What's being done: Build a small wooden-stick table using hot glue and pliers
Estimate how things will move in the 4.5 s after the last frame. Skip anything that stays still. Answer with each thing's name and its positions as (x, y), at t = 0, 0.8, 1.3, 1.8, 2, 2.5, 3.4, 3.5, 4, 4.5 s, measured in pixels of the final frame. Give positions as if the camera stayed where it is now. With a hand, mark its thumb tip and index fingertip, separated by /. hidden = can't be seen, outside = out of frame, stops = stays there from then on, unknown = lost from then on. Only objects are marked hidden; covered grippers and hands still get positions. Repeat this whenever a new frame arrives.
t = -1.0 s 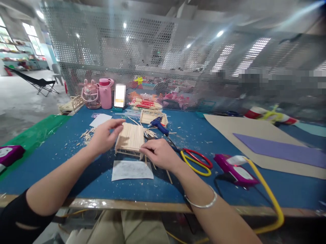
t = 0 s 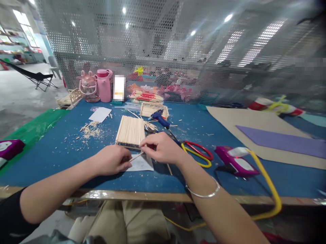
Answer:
short wooden stick: (136, 157) (133, 145) (127, 142) (128, 142) (132, 143) (131, 141) (131, 139) (131, 139) (140, 133) (132, 129)
left hand: (131, 165)/(130, 164) (127, 146)/(128, 146) (118, 139)/(120, 139) (121, 140)/(120, 142) (120, 140)/(120, 142) (120, 140)/(119, 142) (120, 139)/(117, 141) (120, 139)/(117, 142) (139, 136)/(139, 136) (132, 131)/(133, 133)
right hand: (143, 148)/(139, 150) (138, 144)/(137, 146) (139, 143)/(135, 145) (138, 144)/(134, 144) (153, 133)/(147, 131) (147, 141)/(143, 142) (146, 135)/(143, 135) (144, 137)/(142, 139) (144, 133)/(140, 134) (153, 144)/(157, 148)

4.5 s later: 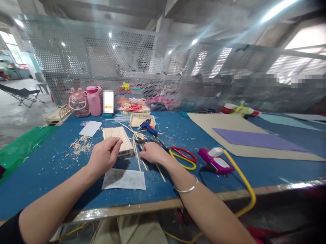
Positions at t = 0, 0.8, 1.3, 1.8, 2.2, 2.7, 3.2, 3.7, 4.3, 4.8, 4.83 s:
blue-handled cutting pliers: (143, 160) (135, 129) (153, 125) (132, 145) (131, 146) (130, 146) (130, 147) (129, 146) (138, 136) (142, 141) (142, 141)
left hand: (121, 143)/(122, 145) (125, 144)/(126, 153) (121, 144)/(126, 149) (121, 144)/(125, 144) (122, 146)/(125, 148) (121, 146)/(125, 152) (121, 146)/(126, 151) (120, 145)/(123, 152) (120, 141)/(124, 143) (119, 148)/(125, 136) (120, 148)/(125, 136)
right hand: (142, 153)/(146, 157) (141, 156)/(136, 134) (150, 155)/(140, 121) (146, 160)/(128, 134) (145, 160)/(127, 134) (143, 161)/(125, 135) (143, 161)/(126, 135) (138, 157)/(126, 134) (144, 153)/(132, 132) (138, 145)/(138, 137) (136, 145)/(135, 138)

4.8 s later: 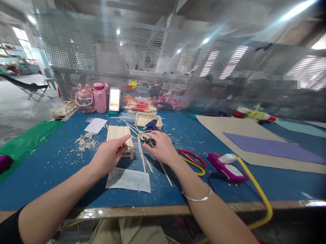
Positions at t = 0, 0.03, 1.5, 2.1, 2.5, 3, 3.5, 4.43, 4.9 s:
blue-handled cutting pliers: (149, 141) (149, 141) hidden hidden hidden hidden hidden (151, 147) (151, 147)
short wooden stick: (131, 137) (131, 137) (120, 150) (119, 150) (120, 151) (119, 151) (119, 151) (117, 151) (129, 161)
left hand: (125, 146)/(131, 135) (125, 147)/(131, 135) (110, 152)/(109, 151) (110, 150)/(108, 151) (110, 150)/(108, 152) (110, 151)/(108, 152) (110, 151)/(108, 152) (110, 151)/(108, 152) (119, 172)/(117, 171)
right hand: (143, 144)/(144, 136) (142, 145)/(141, 138) (130, 147)/(129, 148) (129, 148)/(127, 150) (142, 138)/(138, 138) (132, 150)/(130, 153) (131, 151)/(130, 154) (125, 151)/(126, 152) (125, 171)/(127, 175)

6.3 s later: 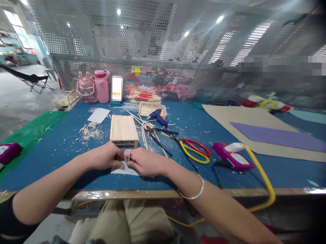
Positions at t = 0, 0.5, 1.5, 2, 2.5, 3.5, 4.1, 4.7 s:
short wooden stick: (129, 156) (137, 143) (126, 135) (122, 139) (122, 139) (125, 139) (125, 140) (131, 139)
white sandpaper strip: (130, 169) (131, 159) (134, 157) stops
left hand: (125, 166)/(120, 166) (126, 161)/(125, 161) (116, 144)/(115, 132) (114, 142)/(114, 140) (116, 139)/(116, 141) (115, 139)/(114, 140) (114, 139)/(116, 139) (126, 139)/(125, 138)
right hand: (127, 162)/(129, 166) (130, 150)/(132, 154) (137, 136)/(135, 137) (132, 138)/(128, 139) (131, 138)/(127, 138) (137, 138)/(135, 139) stops

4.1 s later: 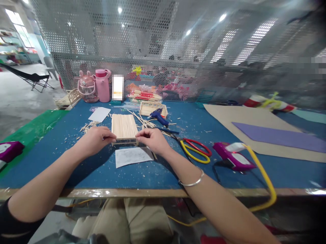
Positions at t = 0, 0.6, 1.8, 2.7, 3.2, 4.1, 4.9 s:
short wooden stick: (126, 139) (131, 138) (110, 120) (110, 122) stops
blue hot glue gun: (159, 117) (159, 117) (163, 112) (169, 114) (139, 132) (137, 132) (157, 133)
left hand: (115, 139)/(116, 139) (126, 138)/(125, 137) (116, 124)/(109, 132) (117, 128)/(110, 132) stops
right hand: (138, 138)/(135, 138) (138, 139)/(135, 139) (162, 116)/(163, 112) (167, 117)/(166, 126) (138, 135)/(147, 146) (135, 135)/(143, 146) (156, 137)/(162, 146)

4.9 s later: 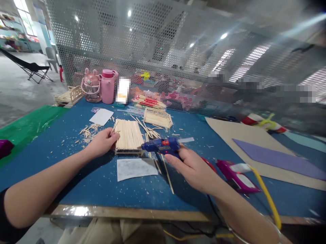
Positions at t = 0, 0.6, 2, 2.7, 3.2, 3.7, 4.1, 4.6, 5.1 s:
short wooden stick: (115, 128) (113, 128) (112, 121) (136, 143) (138, 148) (131, 147) stops
blue hot glue gun: (165, 146) (175, 147) (181, 119) (163, 128) stops
left hand: (120, 136)/(112, 139) (120, 135)/(112, 139) (110, 123)/(111, 133) (126, 141)/(131, 137) (130, 148)/(136, 137) (118, 140)/(112, 142) (117, 145)/(113, 150) (119, 144)/(115, 151) (116, 138)/(109, 146)
right hand: (165, 152)/(170, 162) (175, 153)/(181, 164) (178, 124)/(178, 114) (147, 145)/(141, 141) (148, 149)/(144, 148) (147, 146)/(145, 147) (145, 147)/(143, 149) (146, 147)/(141, 148) (145, 148)/(140, 148)

